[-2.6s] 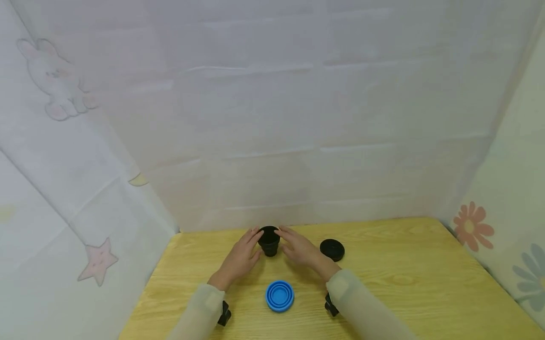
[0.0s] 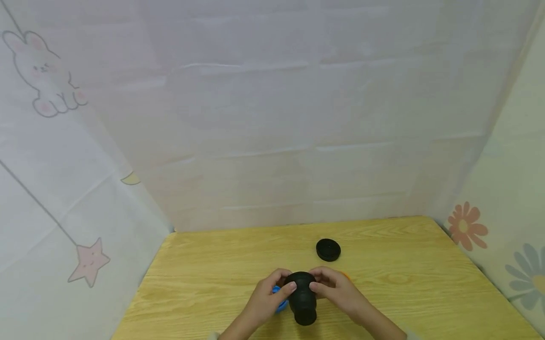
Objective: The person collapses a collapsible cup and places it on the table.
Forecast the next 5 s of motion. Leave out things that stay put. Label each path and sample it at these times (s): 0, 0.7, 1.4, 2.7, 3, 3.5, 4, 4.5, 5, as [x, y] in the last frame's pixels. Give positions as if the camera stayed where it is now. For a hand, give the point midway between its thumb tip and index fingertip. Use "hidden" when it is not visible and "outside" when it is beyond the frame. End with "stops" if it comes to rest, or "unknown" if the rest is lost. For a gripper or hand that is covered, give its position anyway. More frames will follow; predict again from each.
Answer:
black collapsible cup: [303, 297] [306, 304] [310, 298] [313, 309] stops
left hand: [288, 280] [292, 289] [294, 288] [297, 298] [296, 296] [299, 292] [300, 295] stops
right hand: [300, 281] [304, 290] [307, 286] [316, 295] [316, 296] [314, 293] [310, 295] stops

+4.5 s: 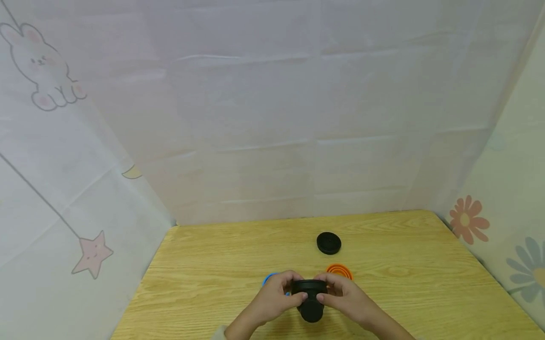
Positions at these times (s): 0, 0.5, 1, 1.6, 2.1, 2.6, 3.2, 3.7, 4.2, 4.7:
black collapsible cup: [310, 299] [311, 298] [311, 301] [313, 297] [309, 296] [309, 293] [309, 291] [311, 287] [310, 285] [308, 280]
left hand: [300, 292] [301, 290] [303, 293] [302, 292] [299, 291] [301, 289] [300, 286] [302, 281] [299, 278] [291, 270]
right hand: [307, 291] [307, 289] [308, 290] [307, 288] [304, 288] [304, 290] [304, 285] [304, 281] [304, 276] [309, 271]

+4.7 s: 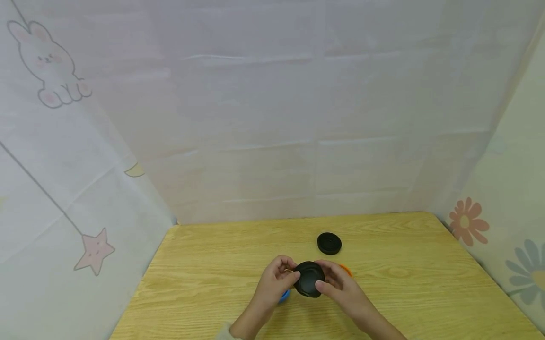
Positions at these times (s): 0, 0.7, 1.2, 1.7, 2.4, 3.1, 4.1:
black collapsible cup: [309, 280] [310, 277] [313, 275] [311, 274] [311, 275] [310, 283] [311, 291]
left hand: [292, 269] [297, 272] [298, 275] [298, 273] [295, 268] [296, 271] [300, 279]

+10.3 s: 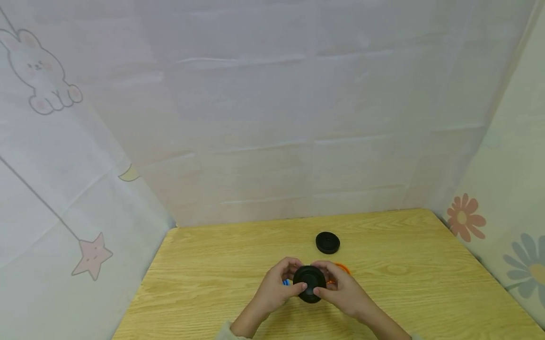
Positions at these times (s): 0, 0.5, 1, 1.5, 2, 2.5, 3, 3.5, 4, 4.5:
black collapsible cup: [309, 284] [310, 283] [310, 284] [308, 284] [304, 280] [297, 272] [297, 272] [296, 273] [294, 265] [292, 265]
left hand: [299, 275] [299, 276] [299, 278] [297, 278] [292, 272] [286, 270] [285, 274] [282, 275] [270, 255] [275, 258]
right hand: [304, 277] [306, 276] [307, 275] [305, 276] [303, 270] [304, 261] [300, 265] [297, 264] [296, 255] [294, 255]

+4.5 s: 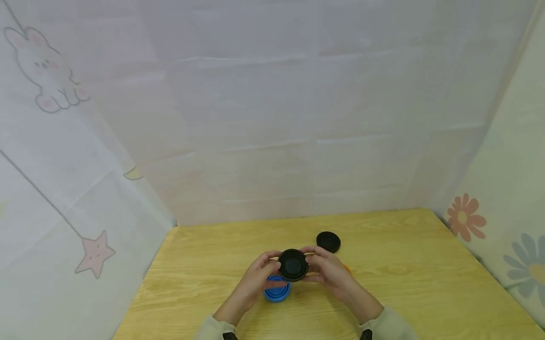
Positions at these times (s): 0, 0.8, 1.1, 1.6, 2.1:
black collapsible cup: [293, 264] [285, 258] [283, 255] [277, 252] [274, 248]
left hand: [276, 257] [267, 252] [265, 249] [261, 247] [260, 243]
right hand: [295, 254] [286, 247] [283, 245] [278, 244] [275, 241]

